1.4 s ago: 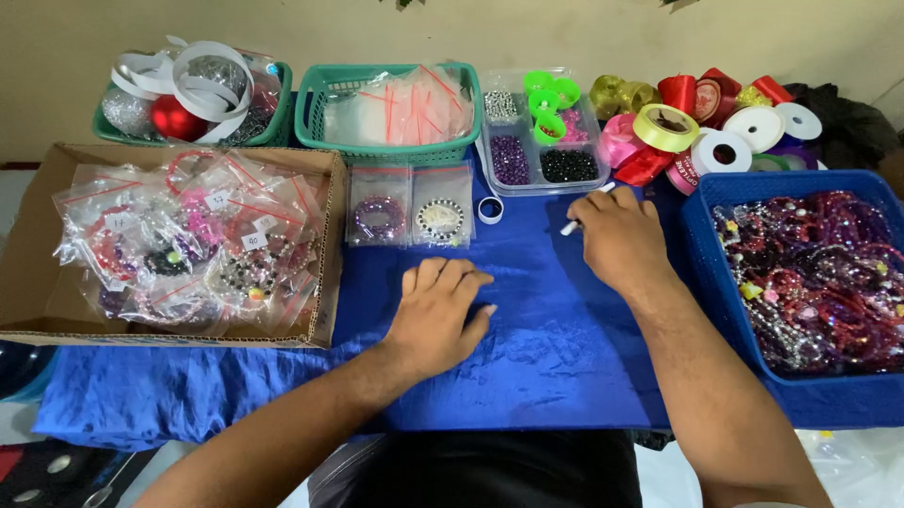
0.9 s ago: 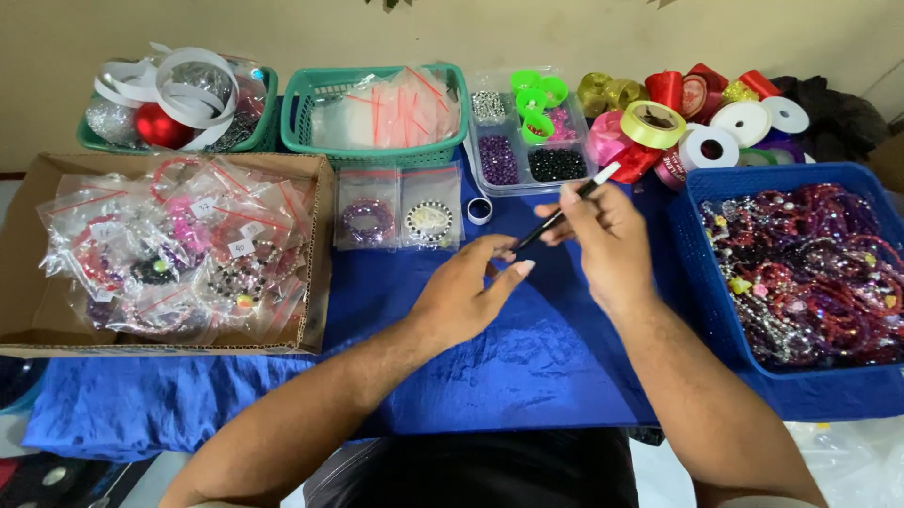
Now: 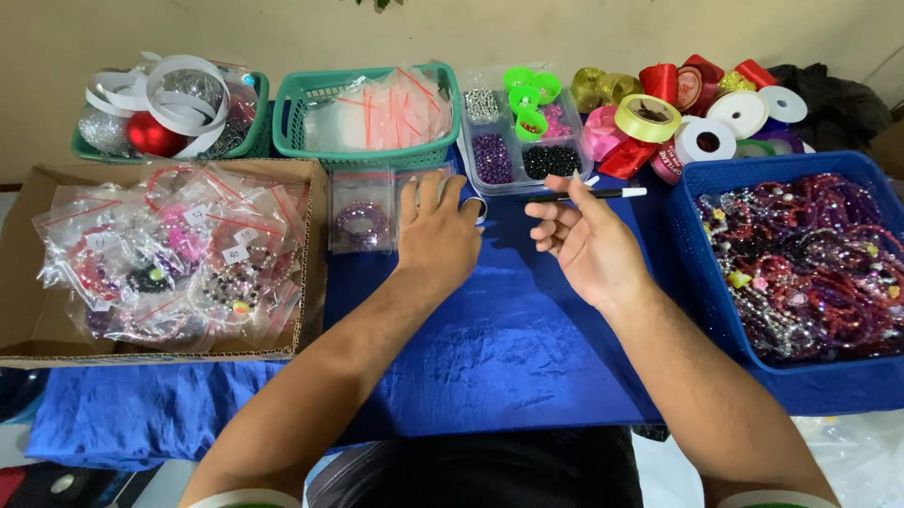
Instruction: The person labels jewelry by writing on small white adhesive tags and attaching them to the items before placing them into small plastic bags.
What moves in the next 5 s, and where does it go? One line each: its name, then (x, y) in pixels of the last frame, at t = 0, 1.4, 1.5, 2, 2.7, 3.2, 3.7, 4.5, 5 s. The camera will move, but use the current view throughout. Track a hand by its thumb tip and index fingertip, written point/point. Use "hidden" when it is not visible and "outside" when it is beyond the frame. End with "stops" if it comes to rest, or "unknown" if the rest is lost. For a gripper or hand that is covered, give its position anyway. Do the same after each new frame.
black marker with white end: (586, 195) (524, 248) (525, 248) (536, 268) (532, 298) (528, 296) (528, 296) (541, 292) (539, 294)
roll of white adhesive labels: (475, 209) (469, 268) (469, 267) (461, 265) stops
left hand: (475, 233)/(474, 208) (459, 290)/(467, 257) (461, 290)/(467, 257) (459, 286)/(462, 250) (459, 283)/(460, 247) (461, 286)/(461, 252) stops
right hand: (584, 183)/(550, 185) (496, 270)/(494, 244) (496, 269)/(494, 244) (523, 268)/(502, 236) (494, 289)/(494, 274) (489, 286)/(488, 273) (491, 287)/(490, 274) (500, 281)/(500, 270) (496, 283)/(501, 277)

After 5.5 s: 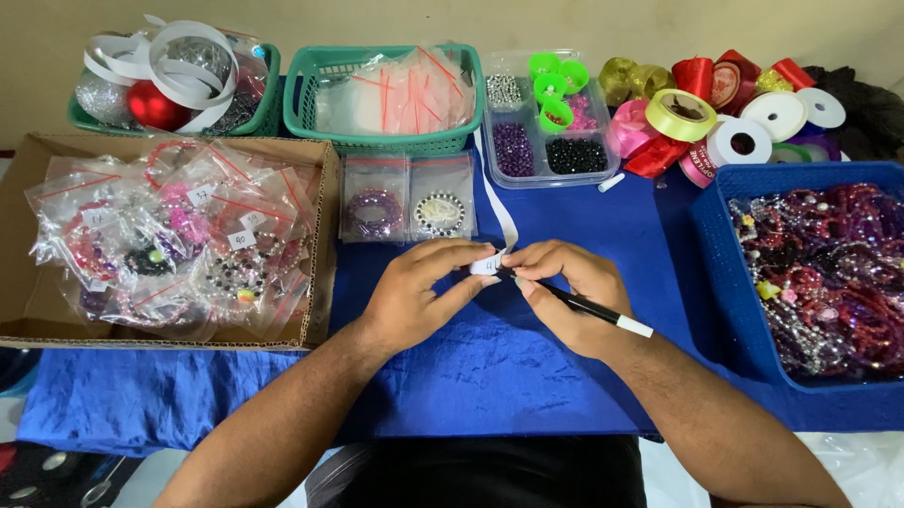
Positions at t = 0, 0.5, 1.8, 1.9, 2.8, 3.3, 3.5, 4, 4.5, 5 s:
black marker with white end: (576, 302) (599, 233) (588, 216) stops
roll of white adhesive labels: (484, 264) (481, 252) (494, 250) (494, 248) (489, 248) (496, 246) (498, 246) (510, 235) stops
zip bag with black and white bead bracelet: (442, 200) (442, 200) (442, 200) (442, 200) (442, 200) (442, 200) (442, 200) (442, 200) (444, 208) (477, 257)
small white tag numbered 41: (489, 264) (484, 254) (505, 249) (505, 247) (495, 252) (514, 221) (514, 219) (523, 216) (511, 237) (498, 262)
left hand: (484, 285)/(488, 251) (482, 273)/(483, 237) (486, 275)/(488, 243) (485, 274)/(489, 241) (483, 272)/(487, 242) (487, 279)/(502, 256) (486, 282)/(504, 258) (467, 257)/(457, 216) (437, 224)/(433, 213) (472, 253)/(467, 242)
right hand: (523, 284)/(530, 277) (612, 221)/(611, 188) (500, 261)/(509, 237) (500, 261)/(508, 234) (505, 266)/(517, 258) (510, 257)/(525, 232) (513, 248)/(524, 226) (518, 232)/(531, 207) (524, 228)/(537, 213) (510, 265)/(519, 256)

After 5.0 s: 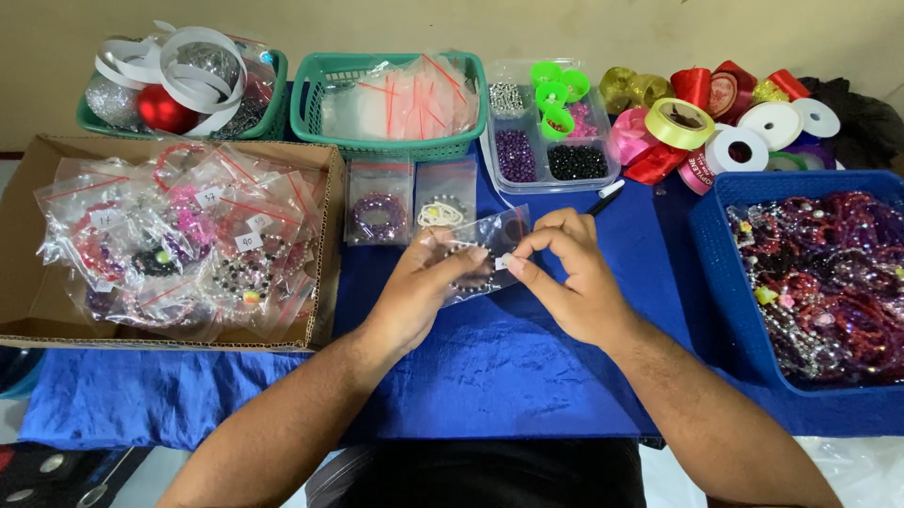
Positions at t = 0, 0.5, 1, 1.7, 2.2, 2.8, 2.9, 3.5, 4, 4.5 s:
black marker with white end: (600, 206) (600, 206) (600, 206) (600, 206) (600, 206) (600, 206) (600, 206) (633, 251) (550, 267) (559, 270)
roll of white adhesive labels: (513, 236) (513, 236) (513, 236) (513, 236) (513, 236) (513, 236) (513, 236) (508, 251) (502, 279) (504, 276)
zip bag with black and white bead bracelet: (480, 257) (479, 261) (485, 262) (426, 236) (193, 214) (206, 208) stops
small white tag numbered 41: (501, 262) (488, 264) (495, 265) (431, 243) (201, 205) (214, 200) stops
left hand: (475, 254)/(471, 243) (471, 252)/(470, 246) (473, 255)/(473, 241) (397, 218)/(411, 216) (166, 196)/(142, 182) (403, 233)/(388, 207) (470, 256)/(465, 225) (505, 266)/(503, 252) (496, 304)/(496, 274) (491, 301)/(493, 269)
right hand: (513, 265)/(522, 256) (496, 273)/(506, 261) (505, 261)/(520, 246) (528, 257)/(541, 245) (542, 242)/(555, 234) (614, 231)/(614, 207) (610, 240)/(601, 210) (579, 228)/(590, 217) (514, 296)/(507, 263) (516, 296)/(519, 263)

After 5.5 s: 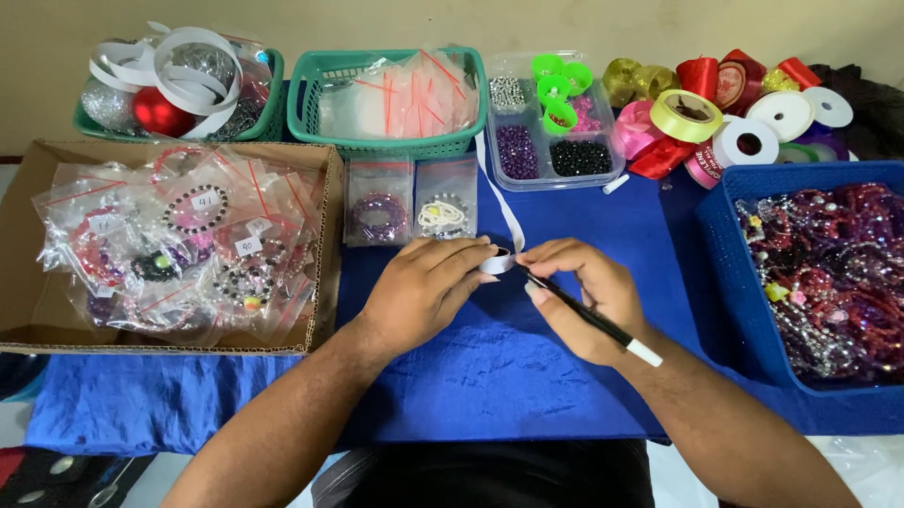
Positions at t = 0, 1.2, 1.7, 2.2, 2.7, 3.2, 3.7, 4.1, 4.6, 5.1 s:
black marker with white end: (590, 317) (575, 311) (588, 309) (583, 308) (579, 313) (594, 308) (612, 237) (599, 208) stops
right hand: (539, 292)/(539, 271) (524, 287)/(533, 276) (531, 284)/(542, 274) (529, 284)/(538, 275) (524, 287)/(537, 278) (537, 279)/(548, 273) (635, 228)/(636, 199) (546, 240)/(547, 218) (504, 265)/(509, 235) (506, 260)/(518, 238)

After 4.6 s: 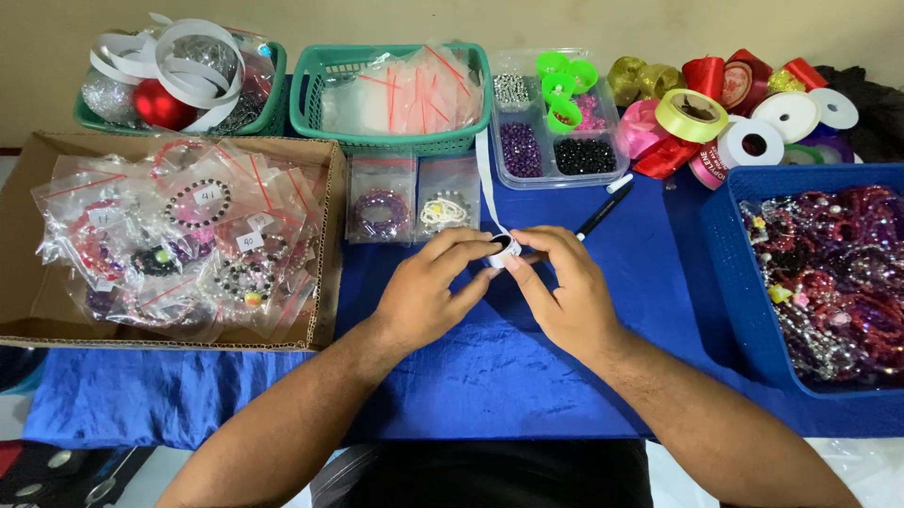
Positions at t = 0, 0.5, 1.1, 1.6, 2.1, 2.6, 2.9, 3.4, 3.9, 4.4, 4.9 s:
roll of white adhesive labels: (503, 250) (505, 248) (505, 247) (498, 245) (510, 241) (520, 234) stops
zip bag with cream pearl bracelet: (448, 199) (448, 199) (448, 199) (448, 199) (448, 199) (448, 199) (455, 202) (448, 202) (454, 209) (486, 257) (486, 259)
small white tag numbered 42: (511, 250) (516, 249) (516, 244) (502, 251) (534, 216) hidden hidden hidden hidden (504, 253) (503, 256)
left hand: (493, 279)/(496, 247) (494, 273)/(491, 249) (496, 273)/(492, 249) (492, 269)/(488, 247) (495, 272)/(507, 249) (466, 249)/(461, 219) (460, 232)/(458, 218) (458, 239)/(458, 225) (447, 221)/(438, 218) (466, 236)/(467, 228) (483, 249)/(475, 225)
right hand: (510, 264)/(516, 235) (512, 259)/(525, 238) (517, 258)/(532, 243) (515, 262)/(523, 254) (520, 247)/(547, 223) (525, 238)/(541, 209) (526, 232)/(540, 203) (516, 241)/(531, 214) (520, 238)/(534, 221) (517, 260)/(524, 254) (512, 255)/(525, 249)

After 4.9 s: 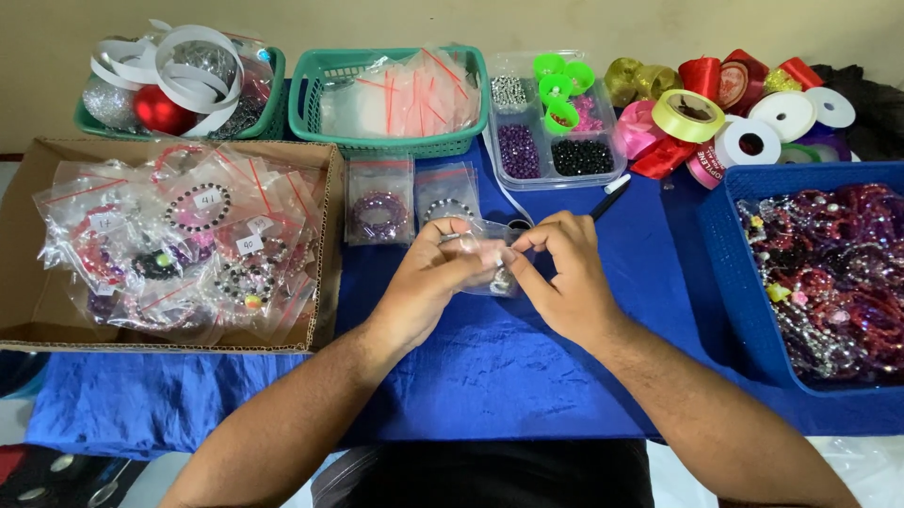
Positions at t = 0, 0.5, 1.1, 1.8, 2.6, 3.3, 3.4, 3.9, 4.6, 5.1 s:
black marker with white end: (605, 206) (605, 206) (605, 206) (605, 206) (605, 206) (591, 232) (595, 224) (557, 265) (565, 265) (593, 258)
roll of white adhesive labels: (518, 227) (518, 227) (518, 227) (518, 227) (518, 227) (520, 240) (518, 245) (502, 283) (497, 274) (493, 269)
zip bag with cream pearl bracelet: (483, 261) (495, 265) (417, 221) (230, 312) stops
small white tag numbered 42: (500, 258) (505, 260) (394, 201) hidden hidden (210, 308) stops
left hand: (480, 251)/(472, 227) (482, 267)/(476, 229) (373, 219)/(358, 179) (212, 249)/(168, 196) (289, 261)/(275, 250) (513, 264)/(519, 236) (514, 262)/(517, 244) (494, 297)/(495, 276) (486, 292)/(493, 264) (488, 286)/(493, 260)
right hand: (509, 256)/(521, 250) (518, 250)/(531, 228) (545, 244)/(561, 226) (553, 242)/(570, 222) (557, 240)/(569, 218) (597, 247)/(601, 231) (600, 238)/(599, 220) (520, 301)/(515, 269) (522, 295)/(527, 265) (589, 256)/(579, 213)

